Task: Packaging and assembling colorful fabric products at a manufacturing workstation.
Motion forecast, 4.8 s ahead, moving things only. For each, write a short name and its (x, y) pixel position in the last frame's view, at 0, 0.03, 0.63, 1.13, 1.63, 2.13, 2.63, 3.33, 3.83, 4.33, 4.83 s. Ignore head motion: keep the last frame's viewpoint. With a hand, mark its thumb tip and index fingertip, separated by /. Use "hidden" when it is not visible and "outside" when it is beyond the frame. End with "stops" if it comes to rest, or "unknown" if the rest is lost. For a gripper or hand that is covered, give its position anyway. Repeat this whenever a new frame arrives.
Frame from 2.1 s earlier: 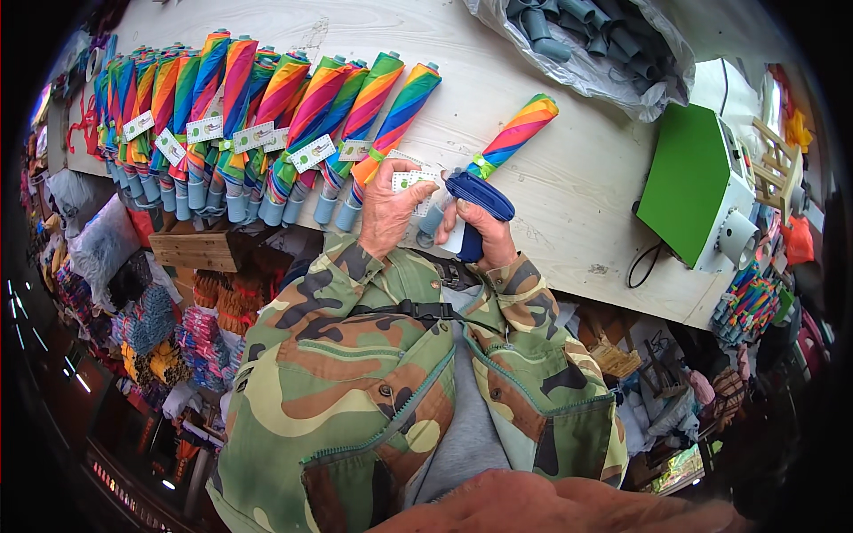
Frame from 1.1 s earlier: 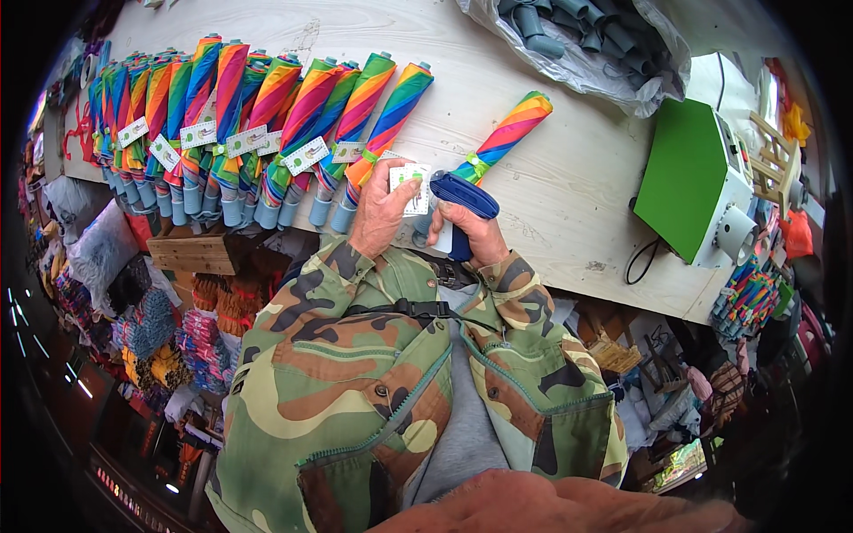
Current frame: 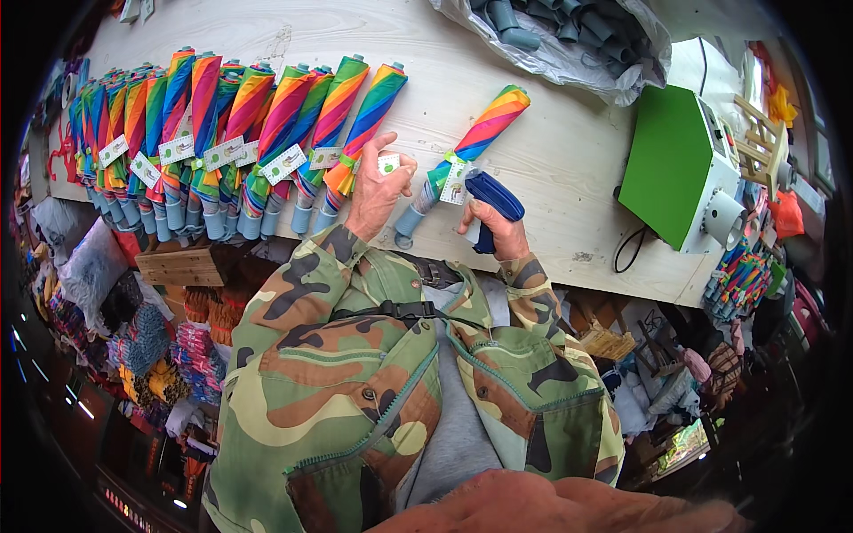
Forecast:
blue tagging gun: (492, 200) (493, 200) (490, 196) (483, 194) (473, 194) (501, 210) (436, 201) (362, 169) (339, 182) (327, 182) (333, 166)
folded rainbow umbrella: (460, 157) (460, 157) (461, 154) (462, 155) (458, 151) (405, 151) (265, 136) (268, 139) stops
stack of white paper tags: (389, 164) (391, 161) (420, 151) (424, 155) (426, 158) (379, 165) (243, 181) (243, 179) (289, 206) (280, 204) (271, 180)
single white paper tag: (454, 183) (456, 183) (456, 179) (451, 179) (460, 170) (469, 162) (382, 175) (283, 178) (279, 178) (275, 186) (282, 180)
left hand: (409, 169)/(394, 139) (414, 166)/(393, 132) (443, 156)/(432, 136) (443, 158)/(433, 143) (439, 158)/(428, 151) (394, 161)/(383, 155) (256, 166)/(247, 169) (259, 164)/(247, 164) (308, 189)/(302, 183) (292, 189)/(289, 185) (285, 171)/(263, 159)
right hand: (474, 202)/(469, 213) (478, 202)/(473, 213) (469, 200)/(467, 187) (460, 199)/(460, 181) (451, 190)/(458, 177) (482, 207)/(480, 208) (413, 212)/(408, 198) (347, 172)/(336, 188) (325, 183)/(307, 187) (312, 183)/(314, 201) (318, 167)/(326, 192)

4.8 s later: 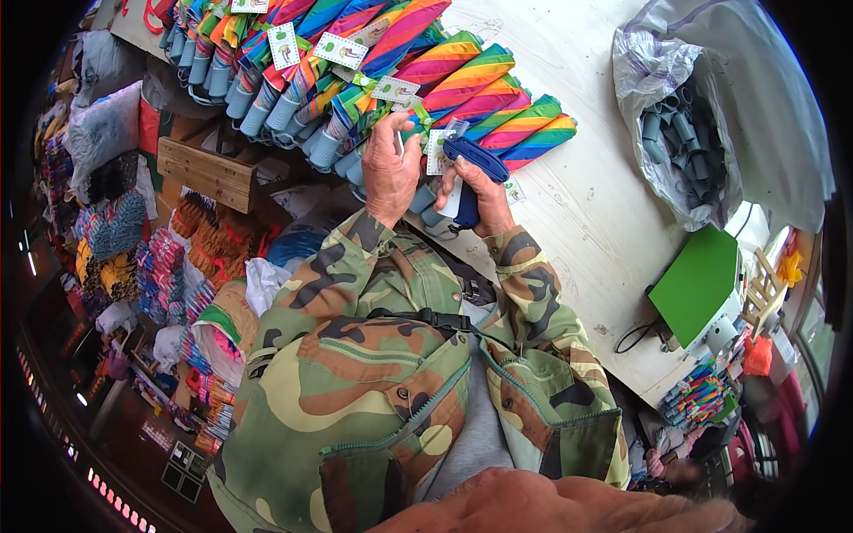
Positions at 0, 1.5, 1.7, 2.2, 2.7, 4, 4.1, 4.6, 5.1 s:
blue tagging gun: (473, 165) (527, 179) (516, 182) (371, 187) (248, 160) outside outside outside outside
stack of white paper tags: (399, 141) (429, 103) (412, 119) (297, 154) (204, 199) outside outside outside outside
single white paper tag: (436, 152) (432, 135) (432, 135) (432, 135) hidden hidden hidden hidden hidden
left hand: (415, 141)/(404, 118) (434, 105)/(426, 97) (428, 113)/(417, 108) (307, 167)/(314, 166) (203, 190)/(204, 183) (207, 93)/(213, 96) (205, 98)/(212, 101) (196, 94)/(202, 98) (171, 98)/(175, 100)
right hand: (462, 159)/(451, 183) (526, 164)/(513, 193) (514, 167)/(499, 190) (370, 198)/(366, 181) (277, 189)/(259, 176) outside outside outside outside

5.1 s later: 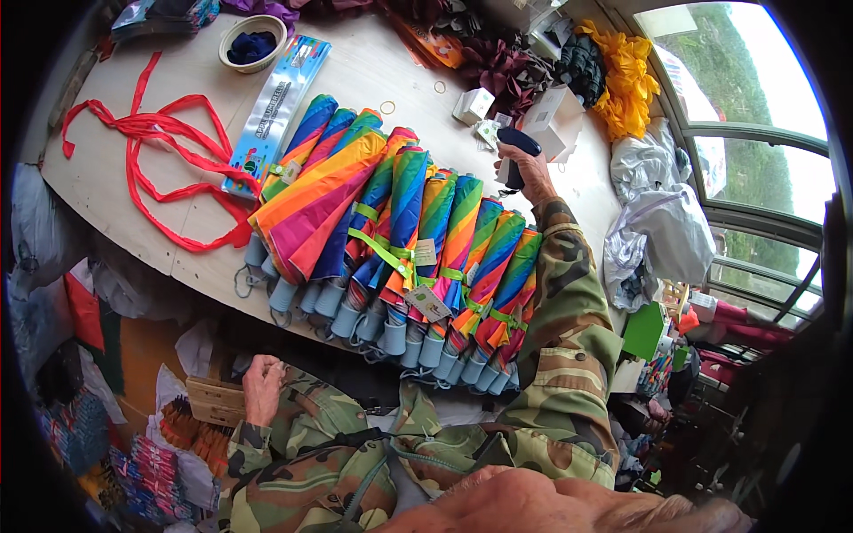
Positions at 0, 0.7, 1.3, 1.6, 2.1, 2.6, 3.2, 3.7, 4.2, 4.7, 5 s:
blue tagging gun: (516, 145) (441, 108) (432, 117) (416, 100) stops
long red fabric strips: (160, 140) (160, 140) (160, 140) (160, 140) (160, 137) (66, 169) (100, 228) (86, 191) (89, 179) (110, 182) (141, 202)
left hand: (278, 364)/(278, 364) (245, 359)/(243, 357) (148, 263)/(146, 260) (88, 175)/(80, 148) (91, 130)/(91, 127) unknown
right hand: (504, 145)/(505, 144) (433, 108)/(438, 113) (451, 137)/(460, 136) (486, 136)/(494, 140) (203, 130)/(215, 101) (71, 213)/(79, 179) (208, 318)/(216, 304) (274, 359)/(279, 355) (233, 320)/(249, 290) (216, 262)/(238, 228) (275, 250)/(288, 229)

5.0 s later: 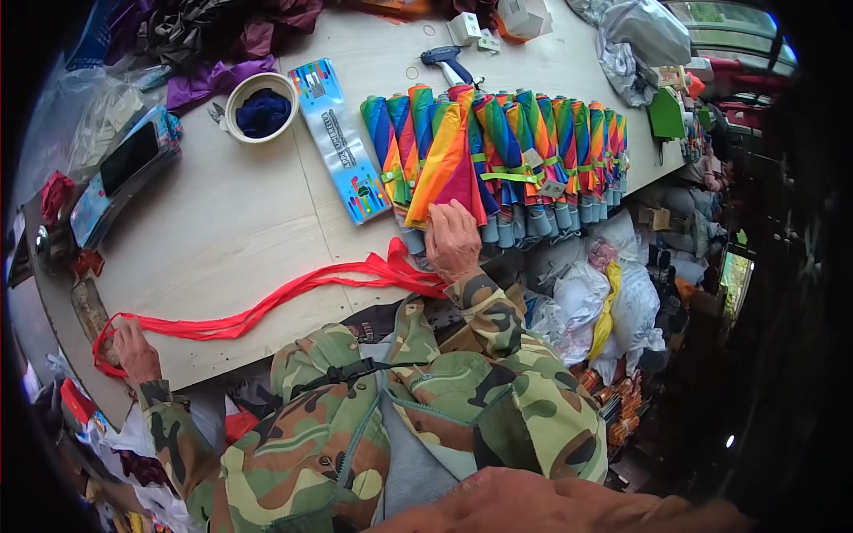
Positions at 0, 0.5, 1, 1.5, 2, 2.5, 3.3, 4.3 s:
long red fabric strips: (280, 296) (276, 293) (257, 306) (257, 306) (257, 306) (257, 306) (254, 316) (373, 344)
rainbow umbrella with green strap: (446, 171) (443, 162) (448, 157) (449, 152) (453, 150) (454, 146) (457, 175) (458, 175)
rolled rainbow umbrella: (388, 160) (388, 160) (388, 160) (392, 151) (401, 149) (391, 172) stops
left hand: (133, 338)/(128, 319) (220, 337)/(219, 318) (368, 254)/(373, 221) (400, 194)/(385, 163) (408, 189)/(397, 156) (384, 225)/(384, 202) (235, 293)/(228, 284) (383, 210)/(379, 202)
right hand: (429, 224)/(432, 204) (409, 211)/(409, 189) (423, 207)/(422, 189) (429, 213)/(425, 193) (435, 203)/(430, 186) (437, 197)/(432, 184) (444, 222)/(444, 205) (452, 235)/(466, 212)

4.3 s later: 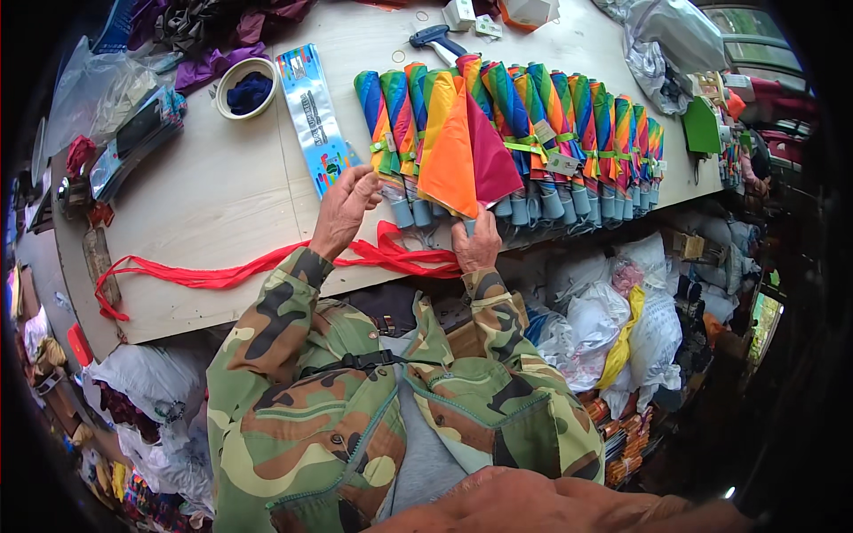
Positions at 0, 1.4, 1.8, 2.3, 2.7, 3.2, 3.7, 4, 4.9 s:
rainbow umbrella with green strap: (464, 153) (333, 179) (320, 178) (333, 165) (330, 200) (333, 216) (337, 214) (340, 219) (325, 231)
left hand: (371, 177)/(375, 174) (347, 153)/(361, 157) (319, 148)/(343, 164) (310, 133)/(337, 140) (318, 165)/(342, 185) (338, 190)/(358, 207) (343, 187)/(355, 196) (347, 188)/(357, 196) (326, 207)/(339, 217)
right hand: (459, 223)/(476, 199) (407, 265)/(406, 248) (426, 251)/(395, 242) (378, 209)/(354, 238) (387, 180)/(367, 188) (380, 199)/(370, 220) (389, 225)/(382, 239) (386, 220)/(381, 223) (374, 241)/(376, 239)

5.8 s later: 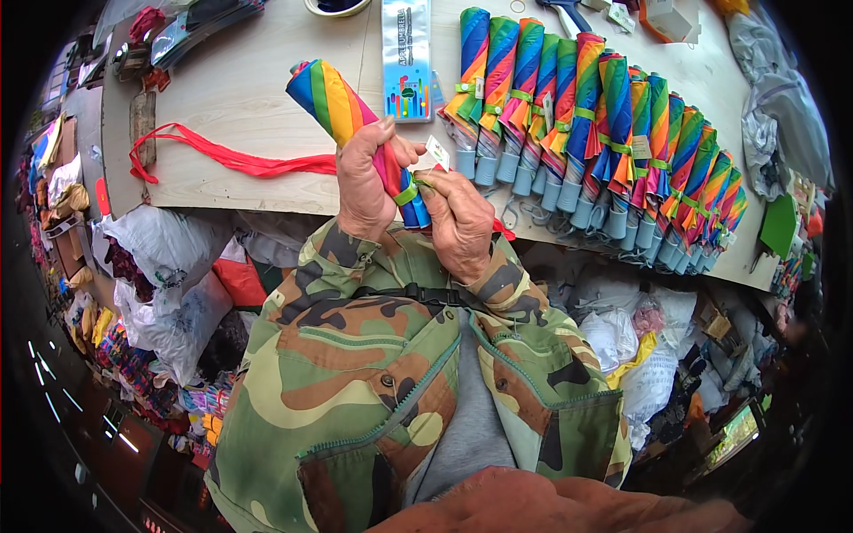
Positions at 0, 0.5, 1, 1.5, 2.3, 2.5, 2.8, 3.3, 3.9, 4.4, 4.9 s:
rainbow umbrella with green strap: (380, 157) (382, 157) (385, 158) (390, 156) (389, 151) (401, 158) (399, 162) (387, 170) (386, 171) (378, 158) (378, 168)
left hand: (379, 119)/(394, 149) (384, 120)/(398, 145) (391, 121)/(406, 146) (397, 120)/(412, 144) (402, 118)/(413, 139) (406, 123)/(420, 132) (402, 137)/(416, 133) (383, 141)/(402, 131) (385, 145)/(395, 134) (386, 143)/(396, 127) (354, 119)/(366, 107)
right hand: (424, 191)/(423, 178) (425, 194)/(422, 178) (427, 197)/(426, 181) (435, 189)/(432, 176) (431, 200)/(432, 178) (466, 155)/(435, 167) (447, 156)/(433, 166) (428, 182)/(431, 194) (430, 166)/(426, 176) (395, 182)/(398, 157) (381, 210)/(384, 178)

